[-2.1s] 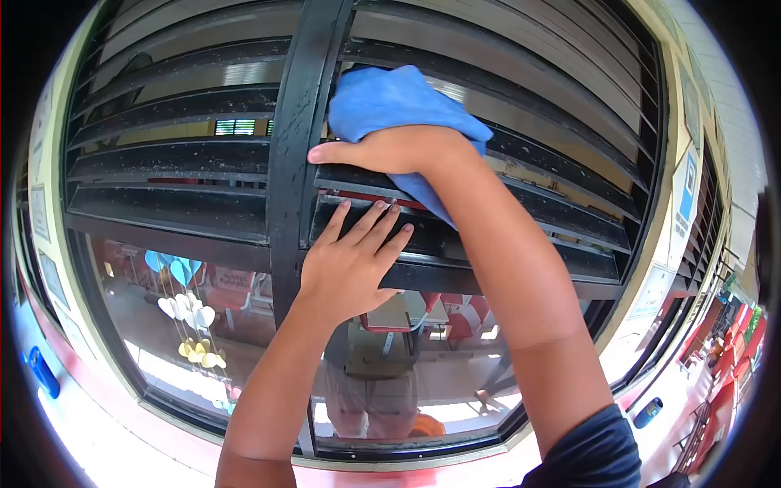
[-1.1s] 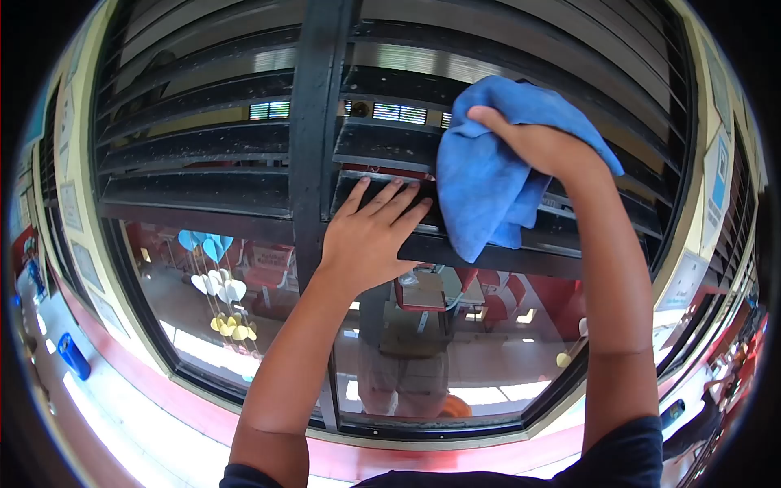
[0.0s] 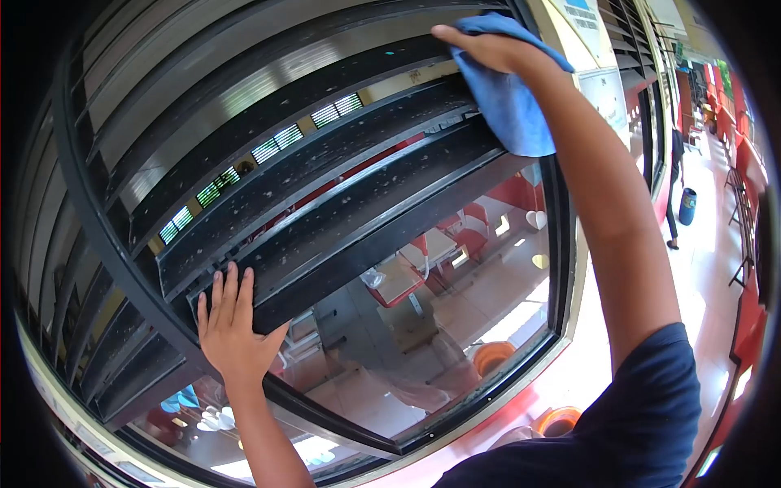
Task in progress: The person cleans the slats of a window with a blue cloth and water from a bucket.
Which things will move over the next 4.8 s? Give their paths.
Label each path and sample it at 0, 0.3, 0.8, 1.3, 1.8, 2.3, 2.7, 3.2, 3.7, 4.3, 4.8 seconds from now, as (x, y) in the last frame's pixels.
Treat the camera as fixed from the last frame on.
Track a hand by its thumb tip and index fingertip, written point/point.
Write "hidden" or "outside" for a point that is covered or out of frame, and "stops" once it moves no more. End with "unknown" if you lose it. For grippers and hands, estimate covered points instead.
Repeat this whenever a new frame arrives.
blue cleaning cloth: (506, 83) (509, 85) (510, 69) (550, 49) (453, 43) (486, 34) (296, 81) (136, 195) (139, 206) (186, 151) (353, 59)
left hand: (278, 318)/(247, 271) (278, 320)/(243, 272) (290, 325)/(238, 273) (292, 316)/(238, 275) (294, 317)/(240, 277) (283, 312)/(244, 278) (281, 324)/(241, 283) (276, 324)/(235, 288) (281, 323)/(241, 287) (288, 320)/(246, 278) (287, 317)/(245, 275)
right hand: (430, 35)/(459, 38) (448, 31)/(462, 36) (464, 27)/(474, 31) (502, 2)/outside (379, 32)/(398, 13) (419, 11)/outside (230, 126)/(257, 49) (110, 256)/(116, 176) (112, 263)/(111, 192) (144, 192)/(152, 158) (247, 89)/(293, 65)

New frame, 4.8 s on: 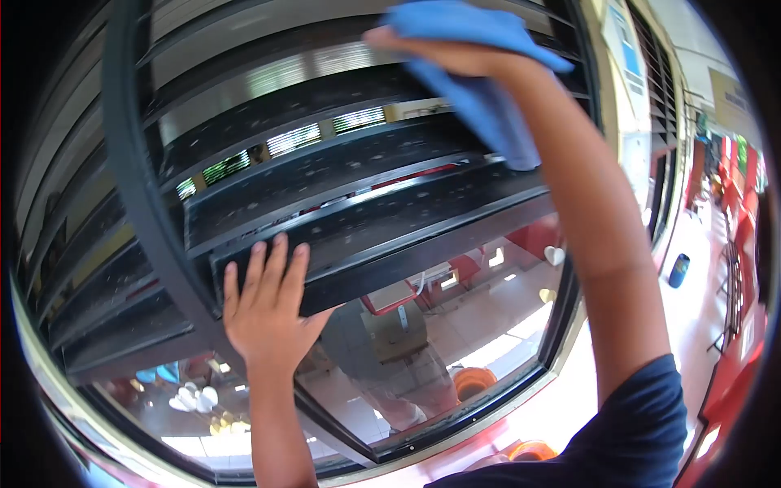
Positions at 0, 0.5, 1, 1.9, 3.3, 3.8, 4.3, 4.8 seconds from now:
blue cleaning cloth: (476, 67) (491, 69) (570, 93) (557, 75) (199, 116) (206, 134) (390, 88) (598, 112)
left hand: (329, 302)/(299, 247) (316, 306)/(285, 250) (350, 290)/(306, 242) (332, 294)/(294, 251) (329, 306)/(299, 256) stops
right hand: (370, 52)/(406, 49) (457, 70)/(442, 49) (554, 49)/(549, 32) (501, 48)/(519, 45) (139, 169)/(157, 145) (161, 162)/(154, 145) (367, 84)/(359, 51) (616, 41)/(599, 46)

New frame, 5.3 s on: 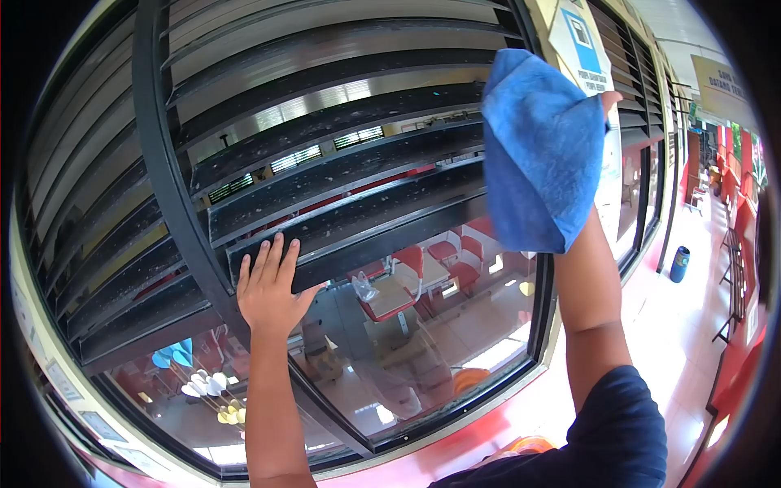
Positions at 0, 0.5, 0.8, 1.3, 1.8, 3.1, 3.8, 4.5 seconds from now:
blue cleaning cloth: (541, 149) (570, 218) (589, 343) (606, 343) (595, 335) (307, 46) (230, 80) (236, 87)
right hand: (619, 103)/(533, 67) (639, 192)/(584, 145) (639, 299)/(600, 273) (651, 309)/(618, 282) (626, 308)/(590, 291) (238, 71)/(258, 41) (179, 123)/(189, 87) (203, 108)/(212, 79)

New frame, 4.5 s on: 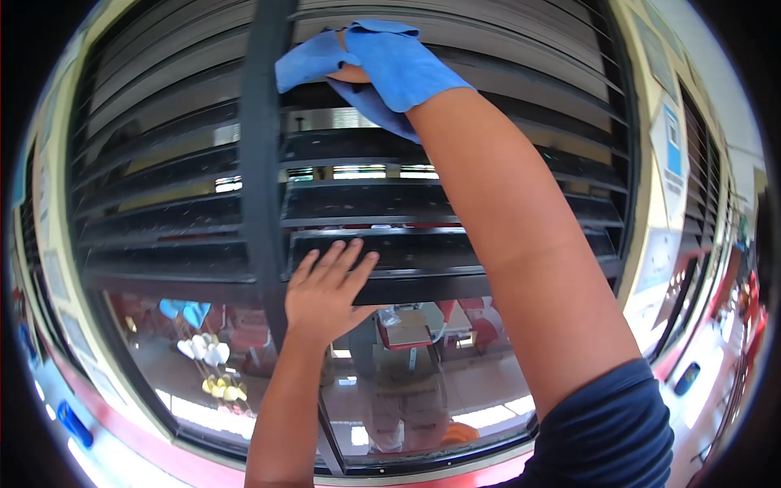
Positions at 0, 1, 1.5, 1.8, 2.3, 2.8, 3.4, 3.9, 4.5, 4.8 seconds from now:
blue cleaning cloth: (372, 71) (617, 133) (562, 122) (581, 132) (605, 147) (602, 131) (411, 75) (345, 58) (327, 94) (339, 93)
right hand: (332, 77)/(347, 52) (576, 100)/(581, 92) (542, 96)/(548, 80) unknown

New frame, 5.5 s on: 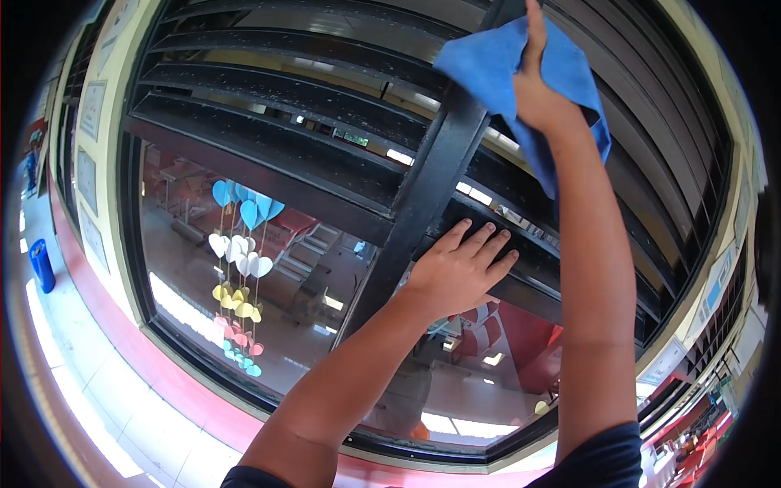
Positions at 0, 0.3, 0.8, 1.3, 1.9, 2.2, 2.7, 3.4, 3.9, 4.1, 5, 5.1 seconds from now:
blue cleaning cloth: (531, 83) (538, 88) (501, 167) (509, 201) (656, 253) (582, 359) (540, 397) (616, 371) (669, 193) (630, 112) (596, 87) (627, 118)
left hand: (491, 295)/(512, 254) (490, 295)/(510, 252) (488, 294)/(513, 255) (483, 295)/(501, 254) (490, 297)/(513, 252) (527, 333)/(545, 276) (567, 335)/(558, 324) (550, 265)/(545, 248) (538, 280)/(528, 261) (537, 293)/(532, 257) (536, 305)/(545, 246) (534, 310)/(550, 246)
right hand: (484, 67)/outside (485, 32)/outside (462, 190)/(471, 101) (473, 225)/(511, 133) (656, 248)/(670, 194) (582, 342)/(564, 304) (536, 385)/(512, 357) (619, 325)/(617, 295) (653, 170)/(665, 140) (616, 97)/(624, 65) (610, 64)/(611, 44) (636, 98)/(643, 79)

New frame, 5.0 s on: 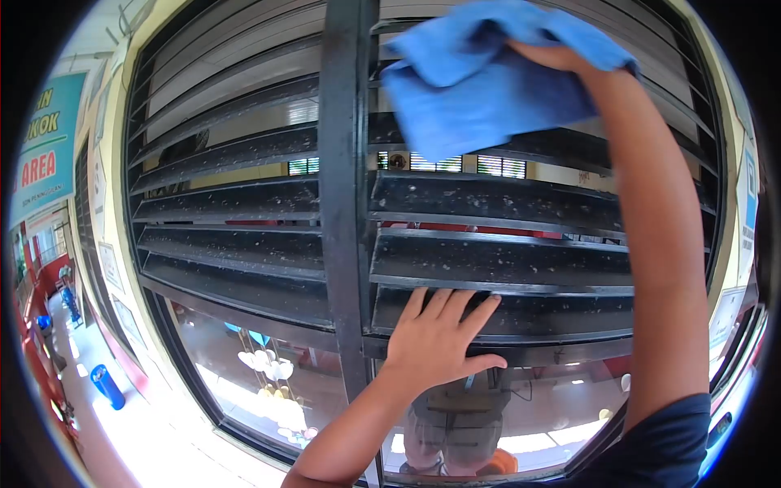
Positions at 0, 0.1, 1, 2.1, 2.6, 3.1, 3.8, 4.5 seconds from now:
blue cleaning cloth: (494, 76) (554, 83) (417, 66) (431, 46) (455, 34) (440, 38) (449, 61) (411, 56)
right hand: (489, 38)/(481, 12) (548, 53)/(546, 22) (354, 26)/(373, 15) (360, 13)/outside (386, 8)/outside (380, 3)/outside (388, 34)/(396, 15) (317, 46)/(359, 36)

